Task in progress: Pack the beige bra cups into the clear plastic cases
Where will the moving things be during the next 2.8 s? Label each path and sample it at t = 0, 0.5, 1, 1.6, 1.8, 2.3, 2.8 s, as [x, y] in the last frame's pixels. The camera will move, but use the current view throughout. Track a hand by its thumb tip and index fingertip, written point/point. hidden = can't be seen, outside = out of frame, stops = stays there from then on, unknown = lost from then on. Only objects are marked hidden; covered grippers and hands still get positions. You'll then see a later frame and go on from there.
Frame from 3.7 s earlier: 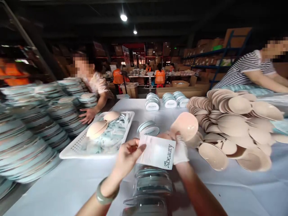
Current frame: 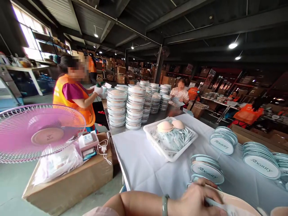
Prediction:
stack of clear plastic cases: [202, 182] [202, 182] outside outside outside outside outside
left hand: outside/[220, 208] outside/[228, 203] outside outside outside outside outside

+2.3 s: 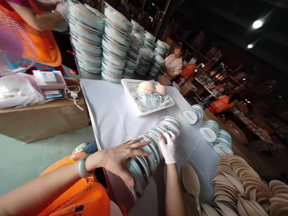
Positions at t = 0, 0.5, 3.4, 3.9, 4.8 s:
stack of clear plastic cases: [148, 157] [144, 158] [144, 170] [143, 175] [142, 175]
left hand: [131, 193]/[150, 156] [130, 182]/[148, 148] [167, 147]/[170, 144] [167, 145]/[169, 143] [140, 163]/[144, 163]
right hand: [160, 136]/[162, 132] [164, 143]/[169, 135] unknown

